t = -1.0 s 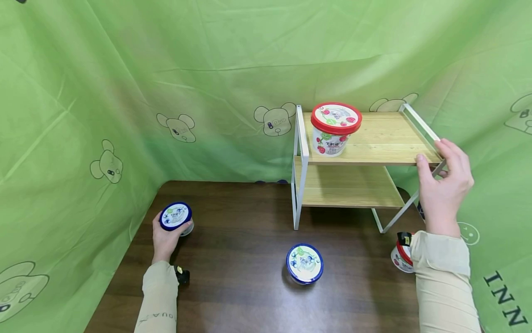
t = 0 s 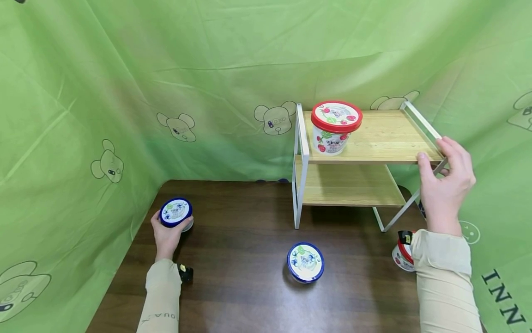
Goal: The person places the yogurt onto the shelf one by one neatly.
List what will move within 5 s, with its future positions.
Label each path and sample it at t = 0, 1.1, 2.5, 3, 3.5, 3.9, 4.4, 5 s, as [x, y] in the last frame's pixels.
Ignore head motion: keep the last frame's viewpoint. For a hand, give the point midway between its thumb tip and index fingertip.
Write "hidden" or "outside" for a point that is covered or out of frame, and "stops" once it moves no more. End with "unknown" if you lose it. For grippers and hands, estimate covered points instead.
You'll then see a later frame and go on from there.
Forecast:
blue-lidded yogurt cup: [177, 215] [189, 205] [195, 198] [198, 194] [201, 192] [206, 190] [212, 188] [218, 186]
left hand: [177, 215] [189, 206] [196, 197] [198, 193] [202, 191] [205, 189] [212, 188] [219, 186]

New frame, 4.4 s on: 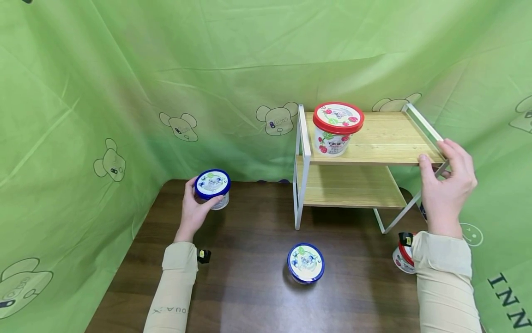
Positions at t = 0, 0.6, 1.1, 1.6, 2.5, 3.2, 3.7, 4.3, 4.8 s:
blue-lidded yogurt cup: [214, 188] [220, 186] [226, 185] [232, 186] [247, 189] [255, 188] [261, 188] [271, 190] [281, 195]
left hand: [213, 187] [220, 185] [226, 185] [232, 186] [247, 189] [257, 189] [261, 189] [273, 193] [283, 197]

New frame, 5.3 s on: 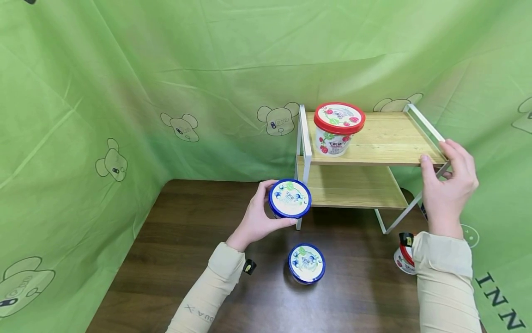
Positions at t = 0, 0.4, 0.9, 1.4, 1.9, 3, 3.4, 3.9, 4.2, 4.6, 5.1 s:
blue-lidded yogurt cup: [290, 200] [297, 203] [304, 206] [313, 210] [325, 215] [341, 211] [343, 205] [343, 198] [344, 194] [344, 190] [341, 186]
left hand: [292, 202] [299, 205] [306, 209] [316, 212] [328, 217] [344, 212] [346, 207] [343, 200] [345, 196] [345, 192] [343, 186]

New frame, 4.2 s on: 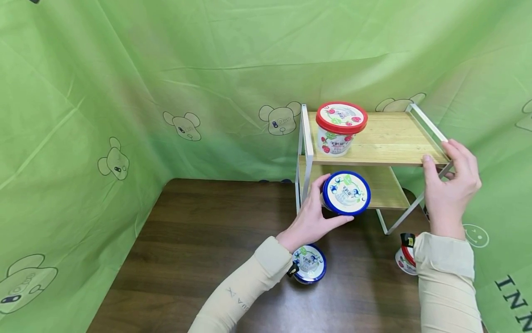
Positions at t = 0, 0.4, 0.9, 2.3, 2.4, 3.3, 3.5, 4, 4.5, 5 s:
blue-lidded yogurt cup: [346, 193] [346, 190] [343, 186] [336, 181] stops
left hand: [347, 196] [346, 192] [345, 185] [336, 175] [335, 175] [343, 179] [345, 179] [350, 188] [339, 190] [324, 164]

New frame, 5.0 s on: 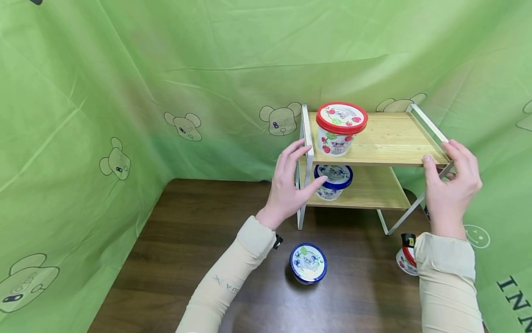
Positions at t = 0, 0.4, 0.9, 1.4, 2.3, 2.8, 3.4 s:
right hand: [445, 148] [445, 148] [445, 147] [444, 147] [441, 150] [429, 156] [406, 167]

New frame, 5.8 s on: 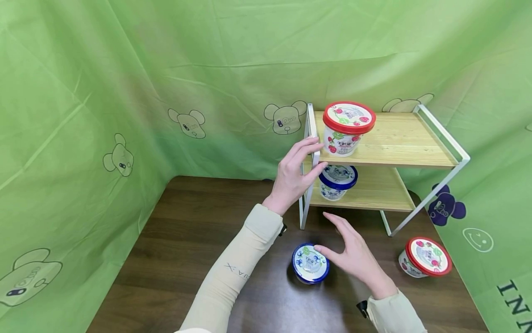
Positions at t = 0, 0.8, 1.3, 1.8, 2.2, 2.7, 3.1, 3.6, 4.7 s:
blue-lidded yogurt cup: [310, 264] [310, 264] [310, 264] [309, 262] [309, 263] [311, 258] [312, 256] [315, 251] [327, 237]
right hand: [326, 232] [312, 257] [310, 262] [312, 265] [312, 266] [313, 261] [315, 258] [318, 251] [331, 236]

